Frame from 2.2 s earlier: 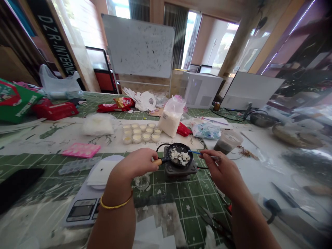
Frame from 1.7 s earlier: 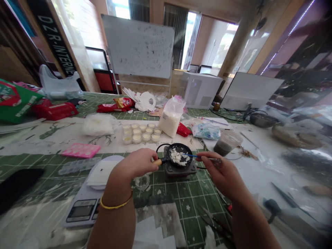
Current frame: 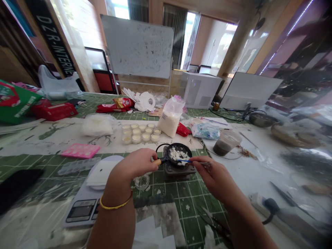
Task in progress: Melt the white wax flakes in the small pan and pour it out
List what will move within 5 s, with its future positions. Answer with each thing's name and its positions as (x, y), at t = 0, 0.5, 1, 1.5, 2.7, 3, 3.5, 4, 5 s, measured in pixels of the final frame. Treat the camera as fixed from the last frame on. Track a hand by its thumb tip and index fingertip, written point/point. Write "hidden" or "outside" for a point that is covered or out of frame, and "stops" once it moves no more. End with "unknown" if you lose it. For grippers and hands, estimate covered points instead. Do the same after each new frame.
blue-handled metal stirring tool: (187, 161) (190, 159) (185, 159) (182, 158) (180, 155) (191, 156) (185, 158) (194, 157) (185, 157)
right hand: (197, 163)/(191, 161) (200, 160)/(195, 159) (195, 161)/(190, 158) (191, 162)/(185, 157) (189, 161)/(183, 155) (197, 159)/(192, 154) (194, 163)/(188, 158) (198, 159)/(193, 156) (191, 163)/(185, 157)

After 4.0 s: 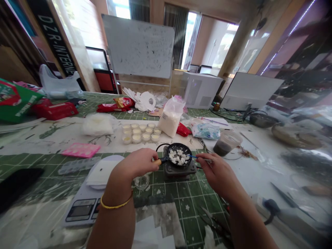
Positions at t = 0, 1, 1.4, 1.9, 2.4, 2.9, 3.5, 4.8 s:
blue-handled metal stirring tool: (195, 157) (185, 157) (190, 154) (188, 156) (193, 157) (190, 159) (186, 159) (196, 160)
right hand: (198, 159)/(193, 156) (192, 163)/(185, 157) (194, 158)/(189, 153) (195, 161)/(188, 157) (199, 159)/(195, 158) (196, 161)/(192, 159) (189, 163)/(184, 160) (202, 162)/(197, 160)

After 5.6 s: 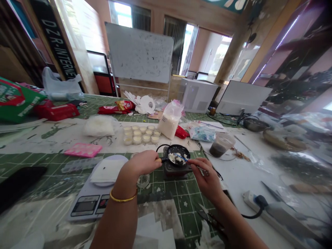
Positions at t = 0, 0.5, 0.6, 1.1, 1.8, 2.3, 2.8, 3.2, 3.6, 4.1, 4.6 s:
blue-handled metal stirring tool: (187, 159) (181, 154) (189, 153) (177, 157) (184, 151) (189, 149) (189, 152) (190, 153) (188, 150) (186, 150) (190, 153)
left hand: (160, 164)/(153, 168) (161, 163)/(153, 167) (161, 162)/(154, 167) (160, 161)/(156, 166) (161, 161)/(157, 166) (211, 246)/(198, 239) (212, 241)/(213, 236) (175, 180)/(173, 181) (162, 163)/(154, 169) stops
right hand: (191, 167)/(187, 162) (187, 156)/(184, 156) (189, 154)/(186, 155) (185, 158)/(180, 156) (188, 150)/(186, 151) (187, 143)/(189, 150) (190, 147)/(190, 154) (192, 150)/(192, 156) (189, 146)/(187, 152) (190, 147)/(188, 151) (192, 148)/(191, 154)

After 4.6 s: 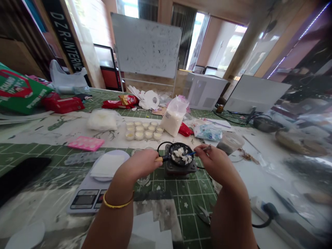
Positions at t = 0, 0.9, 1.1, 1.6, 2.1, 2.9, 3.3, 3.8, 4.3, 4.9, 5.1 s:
blue-handled metal stirring tool: (193, 153) (195, 156) (181, 154) (186, 155) (182, 150) (184, 149) (189, 151) (195, 156) (183, 157) (191, 148) (187, 148)
right hand: (196, 148)/(194, 154) (195, 151)/(195, 158) (186, 153)/(182, 155) (189, 152)/(185, 154) (188, 152)/(184, 153) (190, 150)/(186, 151) (193, 149)/(189, 150) (196, 151)/(195, 158) (189, 154)/(186, 156) (195, 146)/(191, 147) (192, 146)/(188, 147)

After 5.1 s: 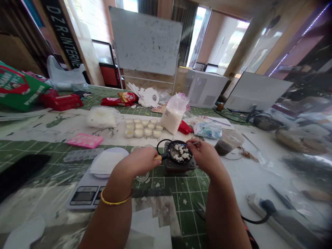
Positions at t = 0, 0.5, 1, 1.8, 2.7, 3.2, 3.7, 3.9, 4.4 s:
blue-handled metal stirring tool: (187, 146) (188, 148) (189, 153) (186, 152) (188, 148) (183, 143) (189, 147) stops
right hand: (191, 144)/(188, 145) (192, 144)/(189, 147) (192, 148)/(190, 153) (189, 149)/(187, 155) (193, 145)/(190, 151) (189, 143)/(185, 143) (193, 144)/(190, 147) (192, 145)/(188, 147) (194, 150)/(189, 148)

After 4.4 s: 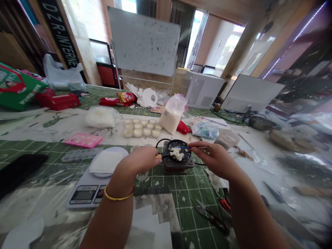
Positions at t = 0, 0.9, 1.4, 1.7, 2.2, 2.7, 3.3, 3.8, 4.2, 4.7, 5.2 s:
blue-handled metal stirring tool: (187, 147) (219, 127) (187, 159) (190, 163) (190, 163) (190, 163) (190, 163) (190, 163) (187, 145) (185, 147) (193, 147)
crumpled white tissue: hidden (253, 244) (203, 225) (198, 226) (198, 223) (199, 224) (199, 225) (209, 246) stops
left hand: (161, 159)/(153, 165) outside (196, 243)/(198, 236) (193, 244)/(194, 228) (194, 232)/(191, 234) (196, 234)/(191, 234) (194, 241)/(191, 239) (198, 202)/(200, 189) (162, 160)/(151, 162) (163, 157)/(154, 164) (163, 156)/(152, 164)
right hand: (192, 148)/(187, 146) (221, 126)/(217, 126) (192, 165)/(187, 160) (206, 172)/(202, 160) (253, 194)/(258, 201) (263, 202)/(260, 203) (258, 195)/(266, 194) (209, 178)/(199, 155) (189, 145)/(187, 149) (191, 147)/(188, 148) (196, 143)/(193, 147)

